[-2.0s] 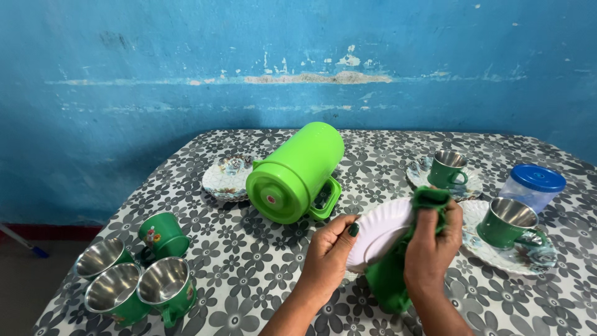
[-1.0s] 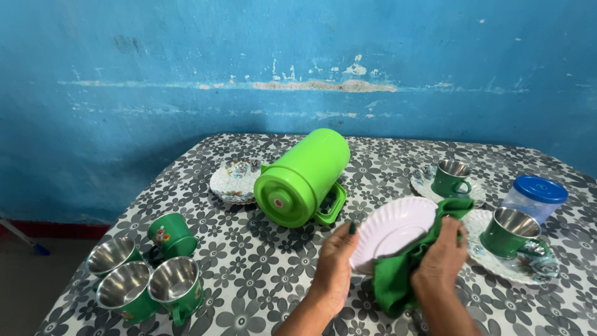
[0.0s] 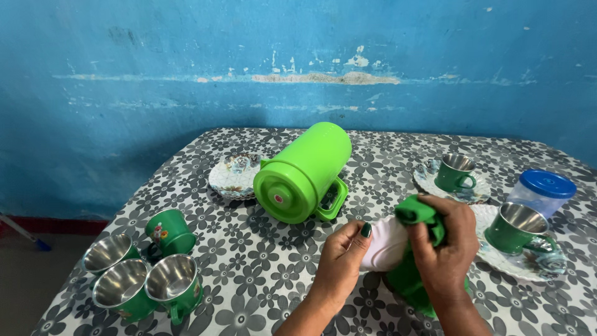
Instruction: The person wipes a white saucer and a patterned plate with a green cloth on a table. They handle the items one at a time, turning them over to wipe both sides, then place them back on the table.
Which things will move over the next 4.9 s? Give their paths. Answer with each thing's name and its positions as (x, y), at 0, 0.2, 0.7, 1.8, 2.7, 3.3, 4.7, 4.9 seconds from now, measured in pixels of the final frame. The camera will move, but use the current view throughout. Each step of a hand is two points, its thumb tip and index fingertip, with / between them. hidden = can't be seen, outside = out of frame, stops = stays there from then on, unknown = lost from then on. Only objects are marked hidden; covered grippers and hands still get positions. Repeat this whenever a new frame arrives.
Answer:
white floral saucer: (387, 244) (396, 231) (389, 245) (394, 217) (380, 246) (358, 230) (323, 206) (329, 200)
green cloth: (415, 254) (411, 257) (414, 253) (416, 257) (469, 251) (378, 261) (370, 240) (373, 256)
left hand: (369, 230)/(378, 242) (363, 226)/(373, 236) (372, 232)/(382, 243) (348, 228)/(357, 218) (346, 234)/(346, 209) (320, 211)/(329, 192) (288, 199)/(291, 181) (319, 212)/(300, 185)
right hand: (421, 220)/(430, 204) (449, 212)/(445, 211) (421, 220)/(428, 205) (454, 213)/(448, 207) (528, 214)/(508, 197) (358, 244)/(353, 214) (359, 251)/(341, 229) (350, 252)/(332, 232)

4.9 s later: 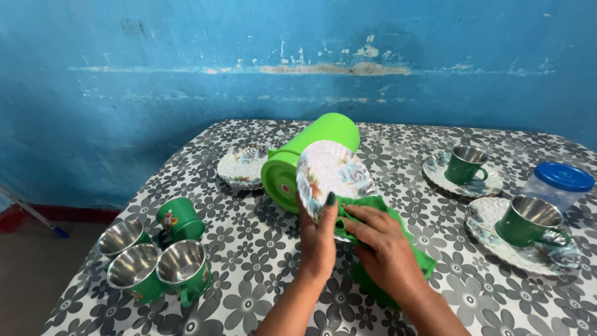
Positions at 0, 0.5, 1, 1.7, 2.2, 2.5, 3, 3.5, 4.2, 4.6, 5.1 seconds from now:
white floral saucer: (336, 189) (332, 190) (332, 189) (331, 193) (334, 190) (337, 191) (346, 192) (375, 214) (351, 202) (378, 223) (381, 226)
green cloth: (381, 245) (381, 250) (380, 253) (374, 251) (369, 255) (376, 264) (373, 269) (397, 256) (393, 254) (405, 242) (402, 251)
left hand: (326, 200)/(307, 174) (323, 198)/(306, 173) (326, 203)/(306, 176) (306, 193)/(292, 169) (308, 192)/(295, 172) (332, 201)/(309, 174) (323, 200)/(315, 177) (332, 201)/(354, 193) (316, 196)/(331, 175) (352, 212)/(359, 186) (346, 213)/(366, 195)
right hand: (357, 241)/(339, 220) (360, 238)/(346, 219) (360, 245)/(344, 224) (363, 244)/(349, 224) (357, 252)/(345, 223) (352, 251)/(347, 226) (347, 254)/(343, 229) (359, 238)/(358, 215) (374, 231)/(356, 209) (394, 216)/(383, 194) (375, 229)/(359, 207)

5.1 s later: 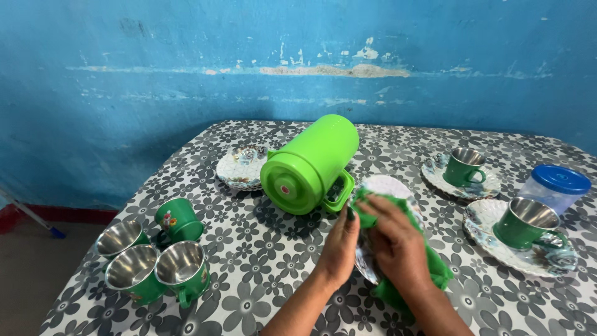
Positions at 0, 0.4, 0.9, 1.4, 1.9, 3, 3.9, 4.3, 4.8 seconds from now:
white floral saucer: (382, 227) (344, 193) (358, 205) (338, 191) (383, 231) (368, 215) (382, 232) (371, 218) (371, 216)
green cloth: (403, 252) (386, 255) (406, 250) (392, 246) (411, 234) (404, 243) (410, 236) (395, 242) (393, 240)
left hand: (348, 214)/(367, 196) (313, 202)/(319, 176) (326, 207)/(333, 179) (297, 196)/(311, 177) (350, 209)/(367, 191) (332, 202)/(346, 182) (347, 206)/(365, 191) (331, 200)/(355, 201) (329, 200)/(353, 195)
right hand: (376, 231)/(360, 208) (360, 242)/(342, 216) (384, 222)/(373, 204) (373, 229)/(351, 213) (388, 224)/(370, 202) (381, 226)/(368, 201) (384, 226)/(369, 203) (366, 241)/(347, 223) (363, 242)/(345, 220)

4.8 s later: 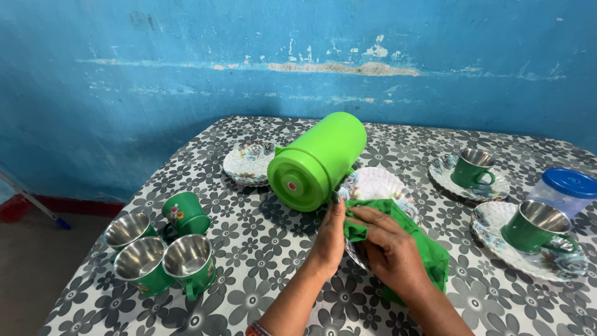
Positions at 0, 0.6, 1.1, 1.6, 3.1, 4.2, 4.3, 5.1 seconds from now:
white floral saucer: (377, 217) (388, 239) (389, 237) (385, 228) (340, 194) (348, 191) stops
green cloth: (399, 241) (421, 229) (426, 224) (411, 241) (393, 241) (392, 257) (387, 257) (394, 253)
left hand: (336, 199)/(359, 195) (359, 210)/(382, 199) (363, 213)/(373, 194) (351, 206)/(368, 188) (302, 187)/(316, 177) (329, 198)/(319, 177) (319, 193)/(313, 173) (325, 196)/(316, 173)
right hand: (368, 242)/(351, 220) (390, 222)/(382, 193) (400, 222)/(391, 188) (377, 231)/(367, 202) (368, 244)/(353, 216) (356, 251)/(346, 227) (356, 253)/(348, 229) (361, 250)/(350, 227)

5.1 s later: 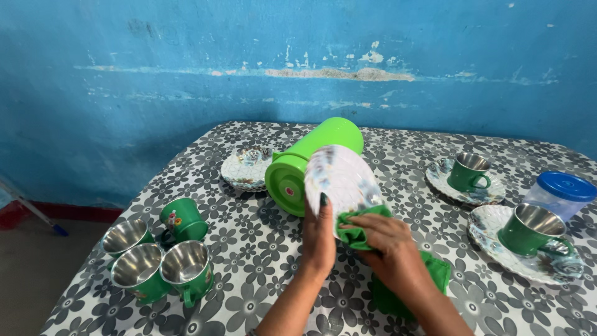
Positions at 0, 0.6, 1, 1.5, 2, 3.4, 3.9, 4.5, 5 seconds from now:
white floral saucer: (342, 192) (350, 194) (349, 193) (350, 190) (346, 193) (338, 194) (341, 192) (351, 198) (385, 233)
green cloth: (392, 257) (389, 264) (389, 263) (389, 261) (390, 256) (391, 253) (393, 252) (389, 266) (413, 253)
left hand: (323, 201)/(314, 178) (325, 200)/(318, 179) (323, 201)/(317, 175) (323, 198)/(319, 176) (316, 195)/(314, 174) (306, 194)/(306, 176) (317, 198)/(313, 178) (323, 202)/(318, 180) (347, 211)/(368, 198)
right hand: (359, 254)/(347, 231) (353, 260)/(344, 237) (350, 256)/(343, 235) (355, 258)/(348, 236) (358, 253)/(348, 225) (362, 247)/(350, 223) (359, 247)/(349, 224) (353, 259)/(342, 232) (382, 238)/(370, 214)

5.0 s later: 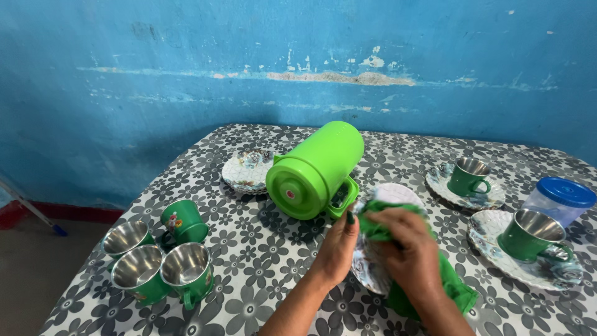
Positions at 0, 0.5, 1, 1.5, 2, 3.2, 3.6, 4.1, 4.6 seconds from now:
white floral saucer: (385, 237) (388, 239) (365, 207) (368, 209) (367, 214) (366, 212) (382, 227) (337, 204) (338, 202)
green cloth: (413, 257) (408, 255) (391, 267) (400, 265) (398, 267) (402, 268) (424, 251) (396, 264) (397, 264)
left hand: (348, 215)/(369, 202) (356, 222)/(372, 207) (330, 207)/(342, 186) (343, 213)/(344, 193) (346, 215)/(346, 196) (330, 200)/(344, 198) (345, 212)/(359, 207) (295, 194)/(309, 188) (309, 195)/(308, 179)
right hand: (382, 241)/(370, 218) (378, 241)/(366, 225) (358, 257)/(347, 233) (389, 241)/(376, 215) (384, 245)/(371, 220) (369, 248)/(357, 227) (406, 229)/(392, 203) (360, 258)/(343, 228) (366, 254)/(352, 225)

